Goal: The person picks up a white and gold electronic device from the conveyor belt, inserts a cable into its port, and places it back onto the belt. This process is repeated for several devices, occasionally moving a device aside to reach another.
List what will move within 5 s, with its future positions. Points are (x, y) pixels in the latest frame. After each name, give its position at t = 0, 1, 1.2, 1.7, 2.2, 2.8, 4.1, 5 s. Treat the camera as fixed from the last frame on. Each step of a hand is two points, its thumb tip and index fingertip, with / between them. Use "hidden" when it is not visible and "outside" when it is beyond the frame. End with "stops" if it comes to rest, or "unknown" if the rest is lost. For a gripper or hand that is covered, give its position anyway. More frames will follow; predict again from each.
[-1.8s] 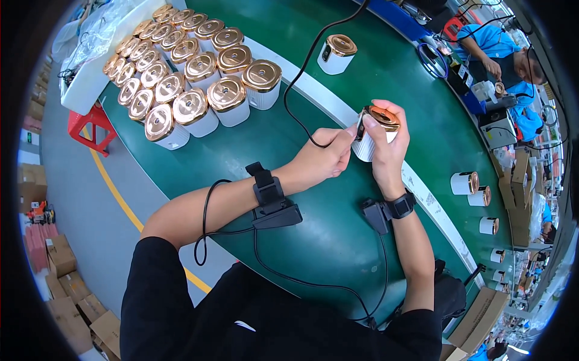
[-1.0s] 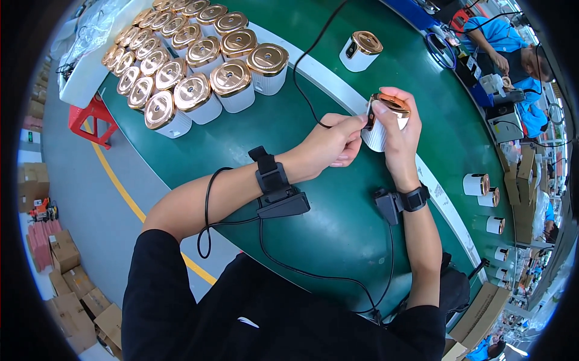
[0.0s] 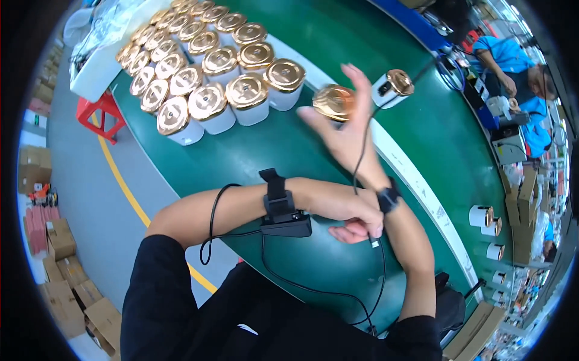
black charging cable: (360, 162) (318, 117) (309, 124) (328, 111) (323, 103) (335, 125) (354, 116) (354, 116)
white device with gold lid: (333, 106) (309, 104) (309, 104) (309, 104) (309, 104) (309, 104) (285, 80) (285, 62)
white device with gold lid: (392, 88) (407, 149) (401, 147) (398, 144) (465, 172) (490, 233) stops
white device with gold lid: (179, 121) (179, 121) (179, 121) (179, 121) (179, 121) (179, 121) (174, 154) (209, 142)
white device with gold lid: (212, 107) (212, 107) (212, 107) (212, 107) (212, 107) (212, 107) (212, 107) (189, 111)
white device with gold lid: (248, 98) (248, 98) (248, 98) (248, 98) (248, 98) (248, 98) (248, 98) (225, 92)
white device with gold lid: (284, 83) (284, 83) (284, 83) (284, 83) (284, 83) (284, 83) (284, 83) (260, 86)
left hand: (378, 233)/(343, 227) (384, 147)/(375, 179) (379, 145)/(370, 176) (375, 141)/(364, 164) (378, 142)/(370, 162) (347, 165)/(330, 166) (202, 172)/(180, 133) (235, 162)/(179, 121)
right hand: (321, 110)/(354, 77) (409, 148)/(411, 118) (405, 150)/(416, 117) (392, 138)/(418, 114) (469, 153)/(480, 160) (353, 160)/(355, 142) (296, 69)/(311, 55) (305, 55)/(321, 49)

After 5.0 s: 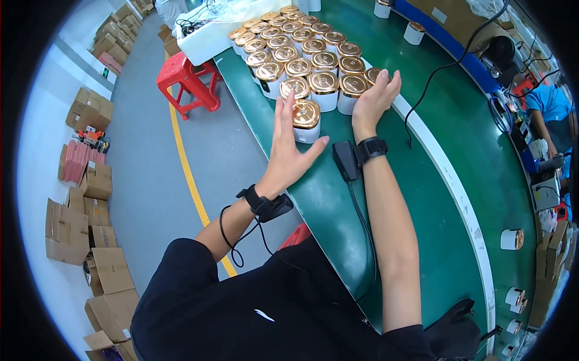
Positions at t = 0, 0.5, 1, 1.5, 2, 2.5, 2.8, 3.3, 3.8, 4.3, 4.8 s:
black charging cable: (414, 106) (414, 106) (414, 106) (414, 106) (416, 111) (421, 124) (424, 116) (397, 85) (394, 97) (389, 102) (399, 103)
white device with gold lid: (413, 33) (413, 33) (413, 33) (413, 33) (413, 33) (413, 33) (445, 57) (465, 131) (461, 138) (447, 133) (442, 136)
white device with gold lid: (306, 120) (322, 110) (320, 109) (325, 110) stops
left hand: (323, 140)/(290, 94) (321, 130)/(320, 88) (317, 127)/(308, 84) (380, 139)/(367, 85) (426, 164)/(421, 159) (430, 153)/(421, 158) (430, 147)/(421, 149) (431, 137)/(436, 138) (436, 145)/(435, 150) (433, 143)/(429, 152) (436, 138)/(431, 149)
right hand: (388, 77)/(399, 76) (377, 73)/(400, 68) (369, 83)/(393, 75) (380, 111)/(407, 101) (436, 183)/(434, 190) (434, 60)/(455, 69) (445, 63)/(452, 67) (466, 145)/(458, 133) (451, 146)/(460, 132) (448, 145)/(463, 132) (451, 147)/(465, 136)

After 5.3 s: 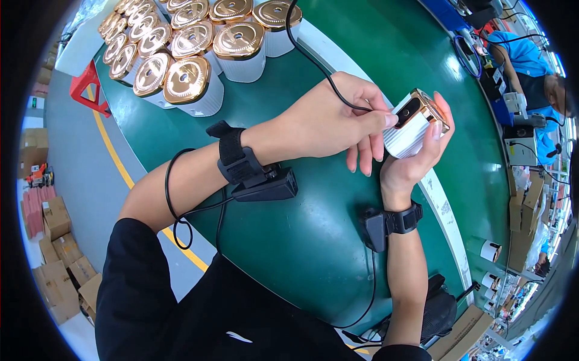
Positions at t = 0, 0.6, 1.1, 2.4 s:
black charging cable: (312, 60) (296, 32) (282, 39) (286, 59)
white device with gold lid: (414, 125) (422, 121) (479, 170) (492, 191)
white device with gold lid: outside outside outside (422, 125)
left hand: (395, 118)/(388, 132) (380, 92)/(361, 113) (367, 73)/(349, 100) (387, 106)/(366, 141)
right hand: (440, 122)/(437, 96) (422, 108)/(446, 96) (486, 139)/(494, 148) (416, 114)/(413, 95)

